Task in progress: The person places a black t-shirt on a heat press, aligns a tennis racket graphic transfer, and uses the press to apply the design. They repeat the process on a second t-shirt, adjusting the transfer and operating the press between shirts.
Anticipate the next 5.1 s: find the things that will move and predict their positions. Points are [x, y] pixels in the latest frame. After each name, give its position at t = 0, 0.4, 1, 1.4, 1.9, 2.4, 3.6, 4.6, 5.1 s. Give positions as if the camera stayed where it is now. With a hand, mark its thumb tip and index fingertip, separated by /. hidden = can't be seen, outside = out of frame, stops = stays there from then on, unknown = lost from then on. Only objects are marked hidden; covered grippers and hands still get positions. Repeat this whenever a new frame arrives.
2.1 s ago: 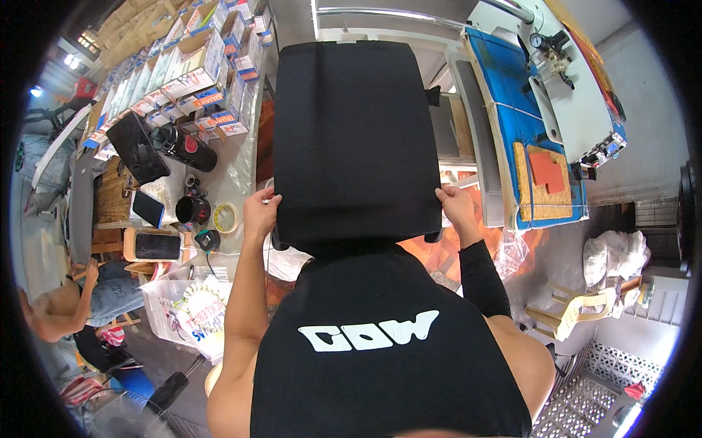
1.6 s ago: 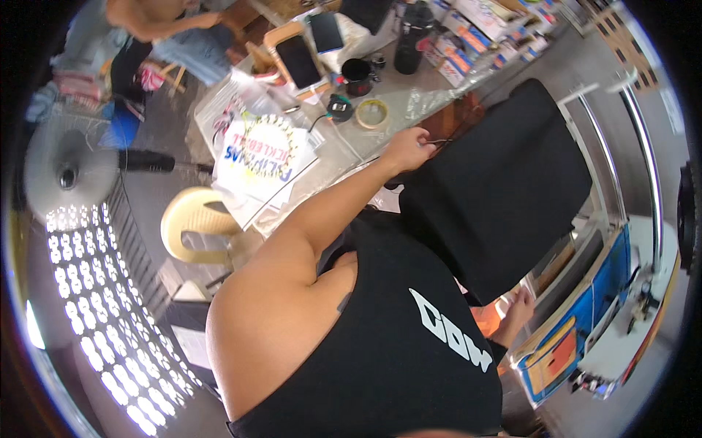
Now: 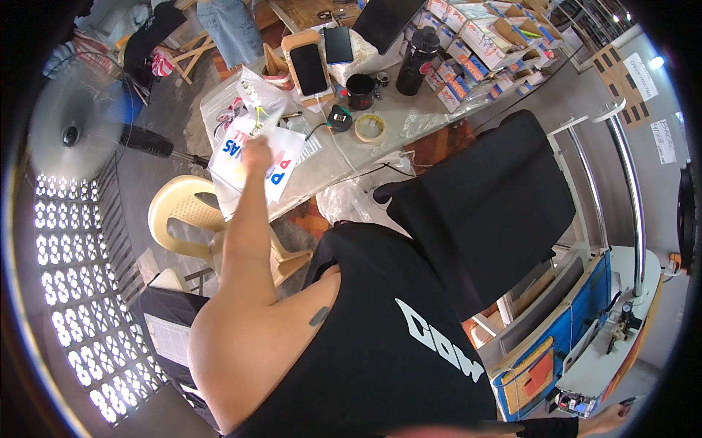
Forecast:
tennis racket transfer sheet: [258, 104] [257, 80] [523, 162] [492, 220] [497, 189] [488, 207] [485, 213] [470, 229] [490, 192]
black-handled scissors: hidden hidden [596, 335] [484, 311] [475, 300] [452, 285] [453, 284] [497, 263] [473, 298]
left hand: [264, 144]/[265, 141] [261, 113]/[260, 105] [504, 92]/[513, 100] [465, 174]/[473, 158] [483, 205]/[495, 193] [470, 259]/[490, 254] [475, 263]/[481, 264] [457, 278]/[465, 282] [476, 209]/[489, 192]

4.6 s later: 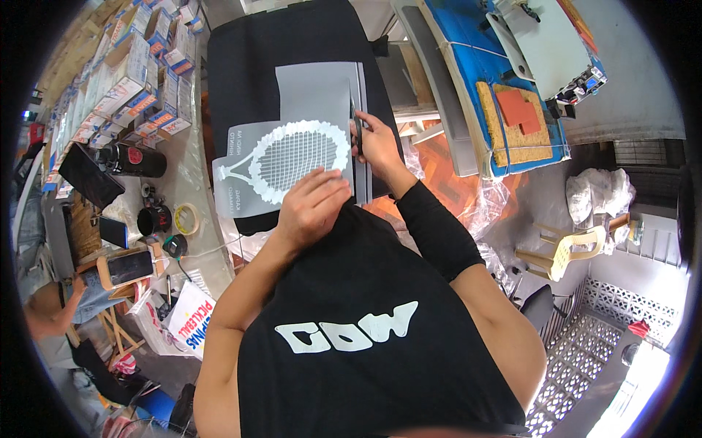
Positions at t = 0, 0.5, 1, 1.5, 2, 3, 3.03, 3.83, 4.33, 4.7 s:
tennis racket transfer sheet: [294, 159] [278, 104] [278, 108] [277, 111] [282, 114] [284, 122] [284, 123] [278, 130] stops
black-handled scissors: [355, 123] [384, 165] [343, 180] [344, 182] [343, 170] [337, 126] [337, 125] [342, 105] [345, 96] [340, 98]
large translucent film offcut: hidden hidden hidden hidden hidden [382, 120] [382, 120] [401, 121] [405, 118] [419, 109]
left hand: [341, 196]/[346, 190] [284, 134]/[270, 113] [324, 149]/[326, 141] [323, 152]/[326, 146] [322, 156]/[329, 151] [321, 170]/[328, 164] [321, 171]/[329, 166] [377, 121]/[363, 107] [392, 135]/[375, 120] [404, 118]/[392, 103]
right hand: [350, 125]/[354, 115] [383, 166]/[379, 151] [339, 187]/[341, 171] [338, 188]/[341, 172] [336, 172]/[339, 159] [333, 127]/[334, 115] [332, 125]/[333, 114] [333, 127]/[329, 120] [348, 94]/[350, 99] [340, 117]/[340, 115]

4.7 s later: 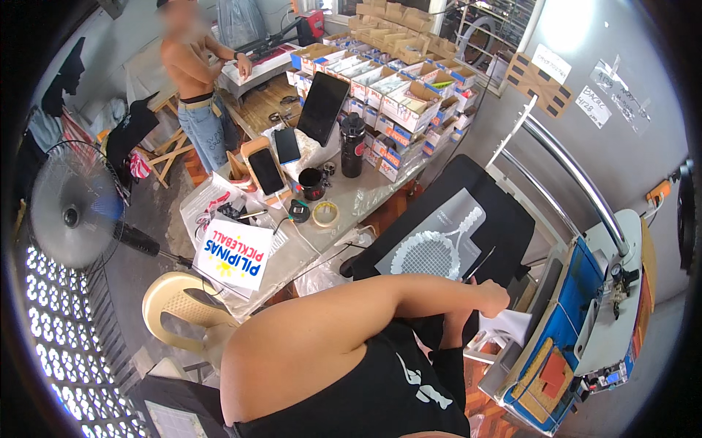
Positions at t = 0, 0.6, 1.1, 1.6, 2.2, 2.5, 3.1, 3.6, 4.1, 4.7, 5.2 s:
tennis racket transfer sheet: [433, 243] [433, 243] [433, 243] [433, 243] [435, 248] [433, 254] [426, 260] [424, 260] [424, 262] [422, 262] [457, 233]
black-handled scissors: [474, 276] [474, 278] [474, 279] [470, 318] [444, 335] [443, 332] [433, 339] [432, 338] [439, 332] stops
left hand: [492, 322]/[494, 308] [322, 303]/[321, 305] [344, 285]/[344, 291] [375, 291]/[371, 289] [419, 256]/[427, 245] [455, 303]/[468, 294] [449, 308]/[456, 305] [449, 310]/[454, 308] [450, 310]/[455, 310] [440, 306]/[447, 291] [440, 279]/[443, 267]
right hand: [462, 285]/[462, 284] [461, 290]/[468, 284] [464, 290]/[470, 284] [459, 321]/[472, 315] [438, 342]/[445, 333] [439, 332]/[446, 326] [430, 338]/[438, 332] [428, 335]/[437, 331] [436, 328]/[444, 324] [443, 323]/[450, 319] [438, 334]/[445, 326]

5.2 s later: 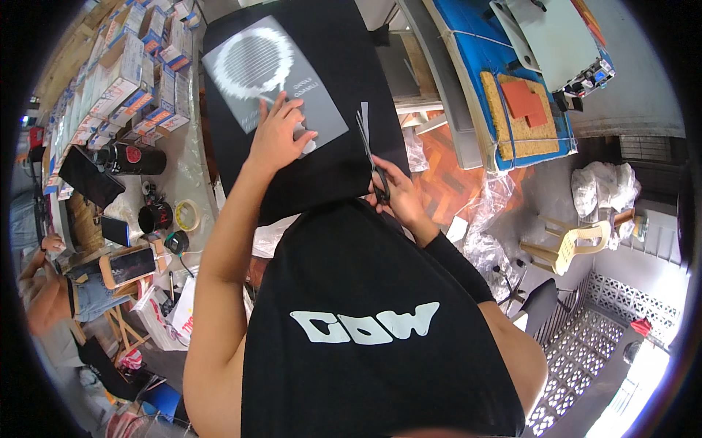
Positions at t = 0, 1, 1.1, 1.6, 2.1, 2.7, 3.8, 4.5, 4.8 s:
tennis racket transfer sheet: [271, 85] [296, 86] [296, 87] [298, 91] [299, 97] [297, 108] [297, 117] [291, 122] [284, 120]
black-handled scissors: [374, 166] [356, 174] [357, 175] [355, 172] [354, 166] [355, 144] [354, 120] [345, 93] [373, 81]
left hand: [311, 133]/[301, 122] [328, 162]/[335, 154] [328, 162]/[336, 154] [328, 168]/[336, 159] [328, 168]/[335, 161] [326, 182]/[336, 173] [327, 197]/[336, 189] [318, 213]/[324, 207] [335, 174]/[329, 156]
right hand: [371, 176]/[370, 159] [349, 179]/[352, 162] [349, 180]/[352, 162] [348, 175]/[352, 159] [348, 169]/[351, 151] [352, 140]/[350, 124] [349, 122]/[350, 110] [340, 89]/[344, 79] [370, 84]/[372, 70]

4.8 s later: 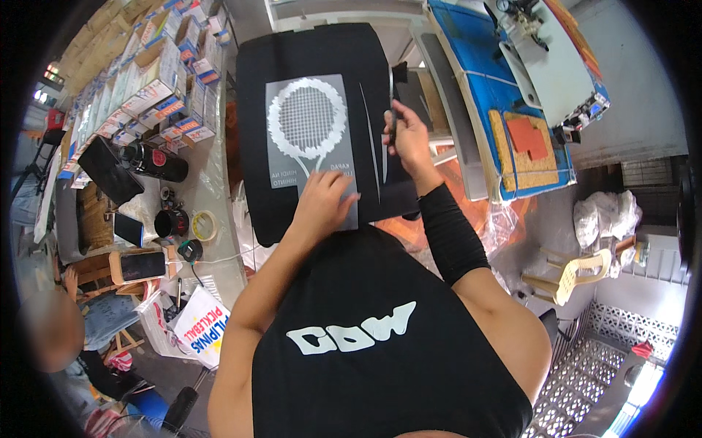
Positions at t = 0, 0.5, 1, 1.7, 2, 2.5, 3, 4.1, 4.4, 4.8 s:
tennis racket transfer sheet: [311, 145] [310, 148] [310, 148] [310, 148] [310, 148] [310, 148] [310, 148] [310, 148] [308, 138] [332, 99]
black-handled scissors: [393, 115] [442, 155] [507, 94] [464, 101] [477, 127] [559, 82] [599, 95] [596, 53] [589, 53] hidden
short tapered film strip: [385, 162] [392, 148] [382, 170] [389, 186] hidden hidden hidden hidden hidden hidden
long thin film strip: [371, 140] [371, 140] [371, 140] [375, 155] [206, 187] hidden hidden hidden hidden hidden
left hand: [355, 199]/[351, 182] [383, 167]/[387, 161] [369, 158]/[374, 154] [381, 169]/[384, 169] [222, 208]/[226, 206] [291, 232]/[295, 232] [306, 244]/[302, 232] [277, 247]/[280, 247] [343, 166]/[331, 145] [305, 123]/[312, 115]
right hand: [391, 118]/[392, 105] [441, 163]/[443, 143] [498, 104]/[503, 82] [462, 115]/[465, 92] [476, 128]/[478, 103] [556, 89]/[559, 65] [595, 101]/[601, 85] [595, 52]/[600, 54] [591, 49]/[592, 48] [407, 116]/[403, 119]

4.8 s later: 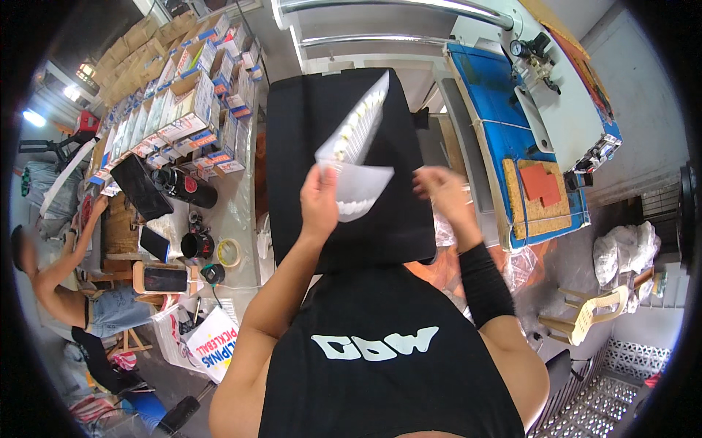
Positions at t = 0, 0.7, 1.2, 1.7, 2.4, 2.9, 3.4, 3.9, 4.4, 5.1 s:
tennis racket transfer sheet: [354, 148] [336, 145] [340, 152] [341, 154] [344, 159] stops
left hand: [328, 171]/[335, 162] [325, 196]/[319, 181] [320, 215]/[316, 194] [319, 214]/[315, 193] [319, 213]/[315, 195] [318, 211]/[315, 194] [309, 208]/[307, 200] [303, 220]/[309, 210] [303, 224]/[316, 212] [306, 223]/[316, 213]
right hand: [423, 167]/[420, 169] [380, 146]/[387, 137] [377, 180]/[380, 166] [378, 181]/[379, 168] [381, 177]/[382, 167] [382, 176]/[383, 168] [389, 186]/[391, 180] [384, 194]/[392, 177] [381, 194]/[388, 174] [380, 194]/[386, 173]

